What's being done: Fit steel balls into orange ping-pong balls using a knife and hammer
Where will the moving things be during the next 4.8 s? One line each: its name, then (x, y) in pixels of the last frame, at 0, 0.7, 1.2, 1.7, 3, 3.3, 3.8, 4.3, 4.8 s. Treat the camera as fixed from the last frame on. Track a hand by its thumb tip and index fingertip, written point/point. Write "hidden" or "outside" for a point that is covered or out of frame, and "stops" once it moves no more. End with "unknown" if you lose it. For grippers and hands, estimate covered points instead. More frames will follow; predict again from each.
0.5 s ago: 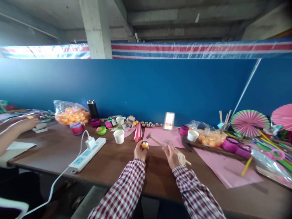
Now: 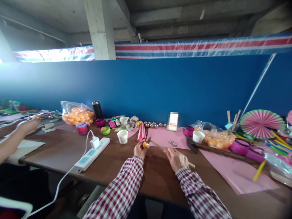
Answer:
orange ping-pong ball with silver studs: (145, 144) (150, 142) (151, 141) (153, 143) (153, 143) (152, 142) (155, 144) stops
small hammer with light wooden handle: (168, 151) (164, 138) (166, 149) (169, 155) (175, 158) (178, 160) (174, 157) (170, 156) (171, 155)
left hand: (149, 146)/(146, 140) (154, 143)/(152, 139) (154, 143)/(151, 138) (156, 146)/(154, 139) (155, 145)/(153, 140) (154, 145)/(152, 140) (158, 147)/(156, 141) stops
right hand: (166, 151)/(169, 152) (165, 143)/(164, 144) (168, 155)/(168, 152) (170, 163)/(170, 153) (177, 166)/(176, 156) (181, 168)/(179, 159) (176, 163)/(174, 160) (172, 163)/(171, 157) (172, 161)/(170, 156)

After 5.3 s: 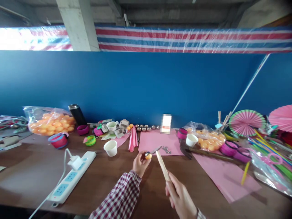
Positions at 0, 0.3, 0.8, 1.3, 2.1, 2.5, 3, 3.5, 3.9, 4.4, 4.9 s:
small hammer with light wooden handle: (167, 176) (167, 176) (166, 176) (166, 177) (166, 176) (163, 176) (164, 176) (167, 173) (161, 175) (160, 176) (176, 173)
left hand: (151, 159)/(148, 152) (150, 159)/(148, 151) (150, 159)/(148, 151) (150, 159)/(147, 151) (148, 157)/(147, 150) (148, 158)/(147, 150) (147, 157)/(146, 150) (146, 155)/(146, 150) (144, 154)/(144, 151) stops

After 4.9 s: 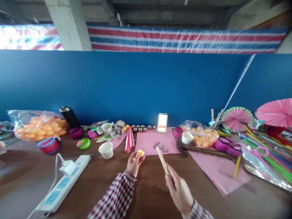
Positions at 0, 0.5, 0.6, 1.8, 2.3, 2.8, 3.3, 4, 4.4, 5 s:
orange ping-pong ball with silver studs: (141, 153) (142, 153) (142, 154) (150, 149) (153, 149) (153, 152) stops
small hammer with light wooden handle: (173, 171) (185, 168) (185, 168) (195, 169) stops
left hand: (140, 153)/(140, 153) (141, 154)/(140, 153) (141, 154)/(140, 153) (151, 151)/(149, 147) (153, 152)/(151, 145) (156, 155)/(153, 147) stops

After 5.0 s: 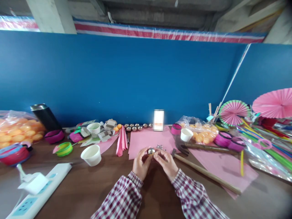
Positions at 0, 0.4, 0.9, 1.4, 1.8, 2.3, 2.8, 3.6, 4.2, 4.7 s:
small hammer with light wooden handle: (202, 171) (202, 171) (202, 171) (202, 171) (202, 171) (202, 171) (204, 174) (183, 177) (183, 175) (185, 176)
right hand: (155, 155)/(155, 158) (155, 155)/(155, 159) (156, 157)/(157, 155) (156, 155)/(157, 154) (155, 155)/(156, 154) (168, 158)/(167, 152) (185, 162)/(183, 161) (167, 160)/(166, 157) stops

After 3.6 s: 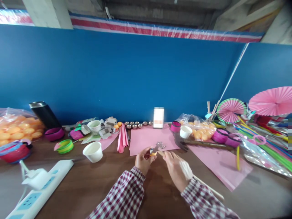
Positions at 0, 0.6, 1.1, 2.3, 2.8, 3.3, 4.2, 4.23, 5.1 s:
orange ping-pong ball with silver studs: (153, 153) (152, 151) (154, 151) (150, 149) (149, 147) (150, 147) stops
small hammer with light wooden handle: (183, 170) (184, 168) (185, 169) (204, 164) stops
left hand: (157, 155)/(153, 146) (156, 154)/(152, 146) (156, 154)/(153, 147) (153, 151)/(149, 144) (152, 150)/(148, 143) (151, 150)/(148, 142) (153, 152)/(150, 143) stops
right hand: (168, 155)/(167, 153) (168, 154)/(166, 152) (168, 153)/(167, 151) (167, 145)/(166, 146) (157, 147)/(156, 149) (158, 147)/(157, 149) (157, 149)/(156, 152) stops

